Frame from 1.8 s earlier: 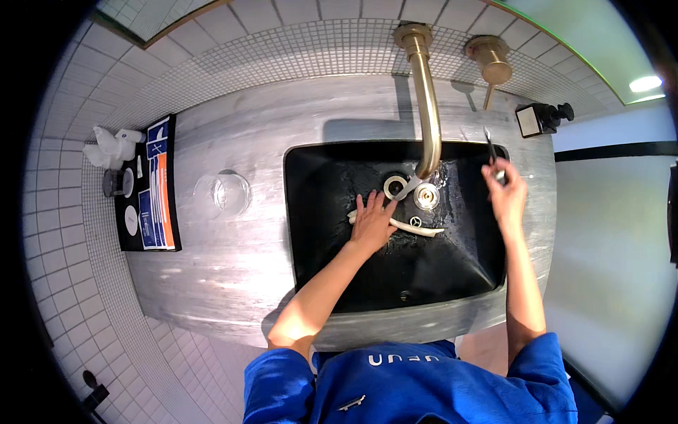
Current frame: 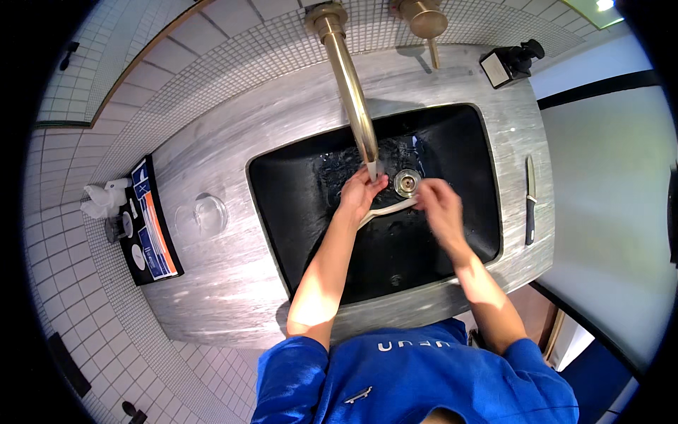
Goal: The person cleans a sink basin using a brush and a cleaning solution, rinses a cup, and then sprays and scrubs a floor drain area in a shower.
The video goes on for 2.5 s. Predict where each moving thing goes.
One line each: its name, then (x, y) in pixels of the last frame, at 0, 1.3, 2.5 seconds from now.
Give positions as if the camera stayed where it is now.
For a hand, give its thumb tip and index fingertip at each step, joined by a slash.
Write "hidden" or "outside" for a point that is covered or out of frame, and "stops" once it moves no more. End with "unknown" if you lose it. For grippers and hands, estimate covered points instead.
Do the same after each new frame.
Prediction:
left hand: (370, 169)/(378, 164) (410, 286)/(422, 269) (375, 278)/(378, 260)
right hand: (424, 186)/(421, 184) (435, 216)/(429, 211) (392, 288)/(393, 272)

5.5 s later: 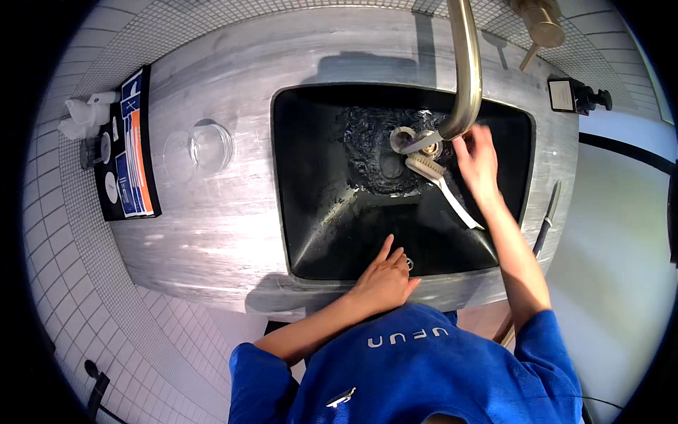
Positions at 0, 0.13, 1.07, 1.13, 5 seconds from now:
round brass drain stopper: (429, 145) (428, 145) hidden hidden (400, 139)
left hand: (414, 284)/(403, 264) (416, 287)/(409, 267) (368, 240)/(364, 224) (364, 242)/(360, 227) (354, 246)/(354, 238)
right hand: (440, 164)/(449, 156) (433, 133)/(452, 115) (423, 163)/(423, 135) (420, 163)/(419, 138) (406, 133)/(416, 127)

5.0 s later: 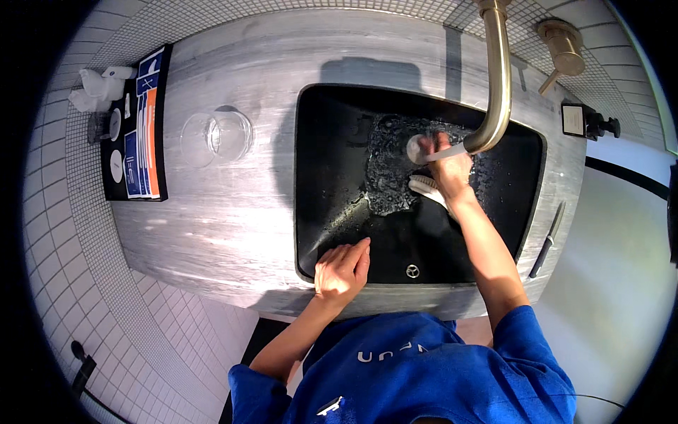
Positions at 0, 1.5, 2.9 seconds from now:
white scrub brush: (436, 195) (460, 189) (445, 330)
left hand: (367, 249)/(367, 241) (371, 245)/(369, 238) (353, 218)/(345, 214)
right hand: (426, 142)/(435, 138) (445, 179)/(464, 182) (441, 339)/(446, 337)

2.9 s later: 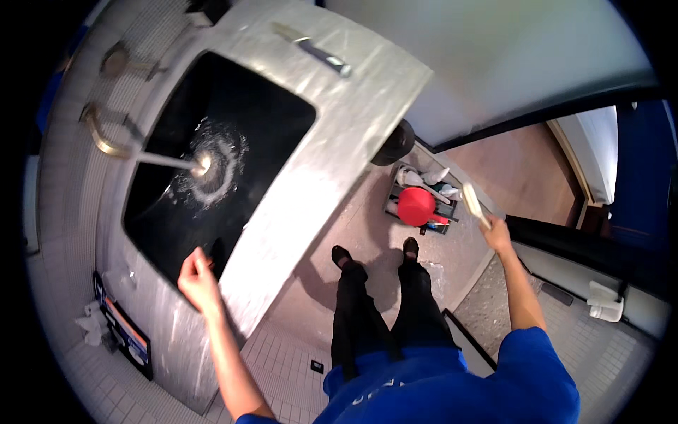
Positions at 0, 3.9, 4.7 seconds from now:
left hand: (195, 250)/(201, 253) (200, 261)/(204, 258) (204, 266)/(207, 264)
right hand: (477, 225)/(481, 217) (207, 207)/(191, 205) (179, 208)/(188, 181)

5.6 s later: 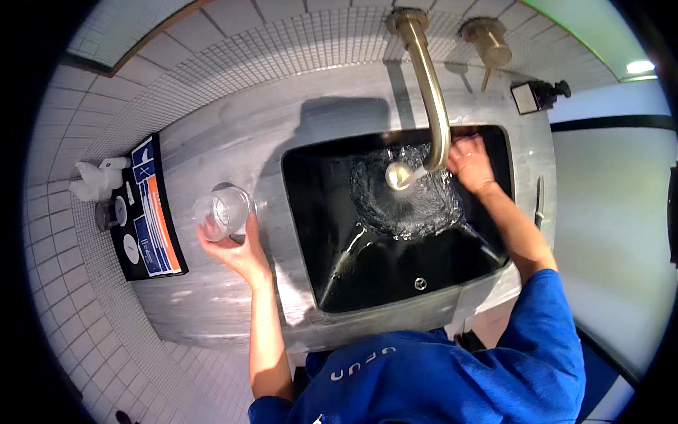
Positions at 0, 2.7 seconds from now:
clear glass cup: (224, 212) (403, 182)
left hand: (247, 217)/(202, 225) (397, 161)/(392, 155)
right hand: (447, 170)/(449, 150) (393, 202)/(391, 198)

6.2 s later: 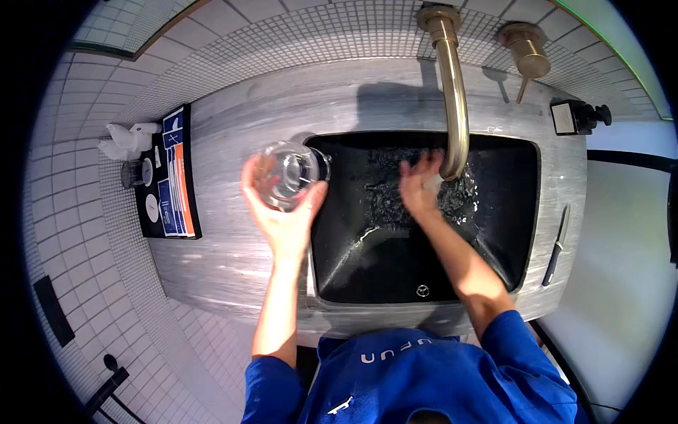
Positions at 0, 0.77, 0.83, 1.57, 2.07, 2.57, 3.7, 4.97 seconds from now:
clear glass cup: (287, 176) (230, 148) (233, 145) stops
left hand: (322, 186)/(257, 159) (253, 148)/(210, 141) (254, 148)/(211, 140) (238, 226)/(211, 217) (389, 237)/(382, 215) (429, 159)/(454, 152) (380, 246)/(380, 236) (379, 266)/(377, 266)
right hand: (404, 167)/(428, 151) (457, 199)/(462, 176) (461, 186)/(468, 166) (355, 238)/(357, 205) (446, 214)/(446, 191) (488, 180)/(501, 161) (400, 302)/(389, 279) (487, 134)/(500, 129)

